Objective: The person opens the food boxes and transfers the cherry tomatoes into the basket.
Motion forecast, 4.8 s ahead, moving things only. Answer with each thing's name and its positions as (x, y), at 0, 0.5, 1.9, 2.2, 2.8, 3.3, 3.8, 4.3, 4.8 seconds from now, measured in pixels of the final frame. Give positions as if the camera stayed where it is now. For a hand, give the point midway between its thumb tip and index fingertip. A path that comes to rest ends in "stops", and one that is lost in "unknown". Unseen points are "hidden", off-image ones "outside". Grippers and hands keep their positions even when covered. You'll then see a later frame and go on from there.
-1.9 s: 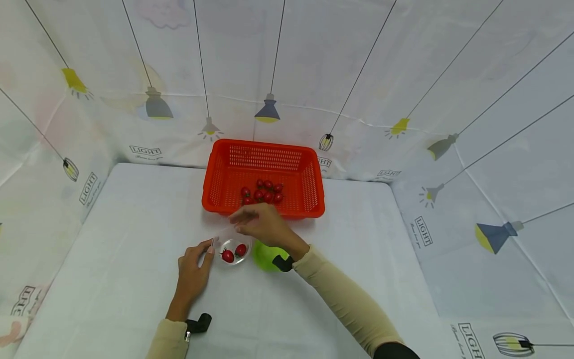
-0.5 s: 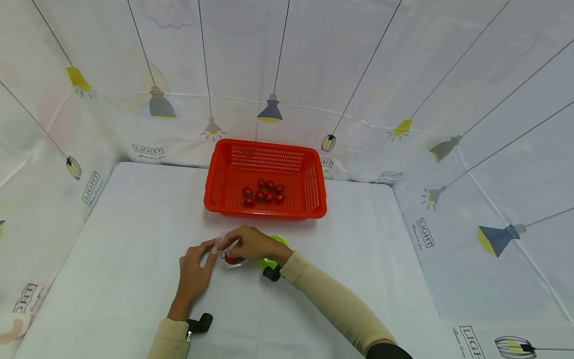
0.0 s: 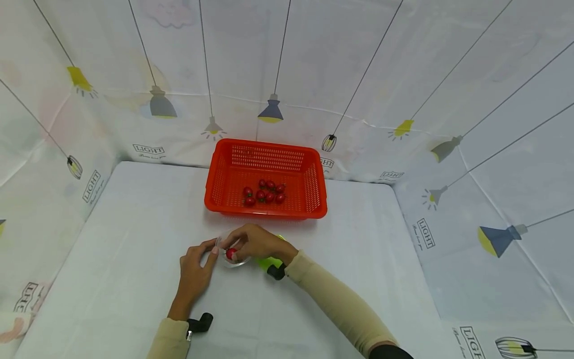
red cherry tomato: (231, 254) (234, 245) (234, 226) (232, 232) (237, 209) (246, 188) (246, 184) (248, 182) (250, 181)
right hand: (236, 251) (238, 245) (238, 227) (236, 231) (242, 209) (251, 187) (251, 183) (254, 181) (254, 179)

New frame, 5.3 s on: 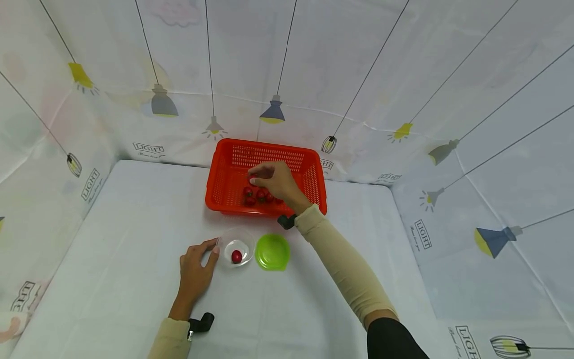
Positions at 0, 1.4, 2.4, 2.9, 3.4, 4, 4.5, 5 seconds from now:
right hand: (257, 177) (257, 181) (257, 186) (260, 180) (263, 177) (265, 183) (268, 184) (264, 177)

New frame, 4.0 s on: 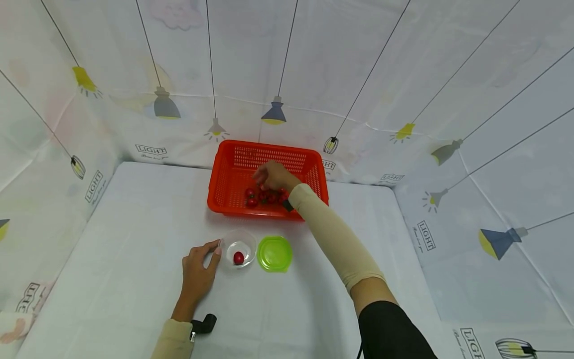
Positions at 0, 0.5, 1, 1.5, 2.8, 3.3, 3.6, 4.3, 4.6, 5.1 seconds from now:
left hand: (230, 244) (230, 244) (230, 243) (229, 243) (230, 244) (230, 242) (223, 237) (256, 215) (263, 213) (269, 196)
right hand: (267, 184) (269, 185) (266, 178) (267, 183) (275, 243) (278, 246) (283, 243) (298, 217) (298, 207) (302, 189)

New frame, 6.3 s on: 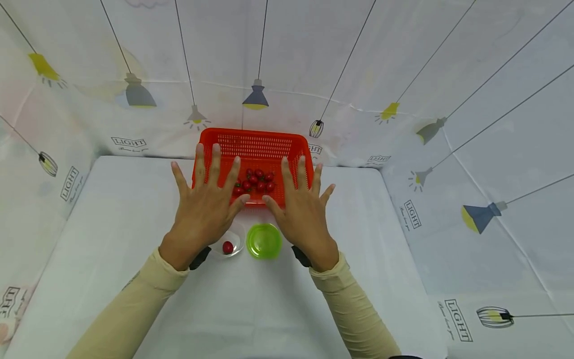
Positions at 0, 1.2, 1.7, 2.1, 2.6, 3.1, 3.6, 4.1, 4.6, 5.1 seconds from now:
red cherry tomato: (228, 247) (228, 247) (228, 247) (226, 248) (221, 251) (223, 237) (249, 198) (268, 178) (274, 178) (278, 179)
left hand: (250, 180) (221, 216) (216, 231) (218, 235) stops
right hand: (280, 178) (244, 226) (233, 237) (228, 244) (225, 251) (228, 236) (253, 200) (273, 177) (281, 176) (286, 178)

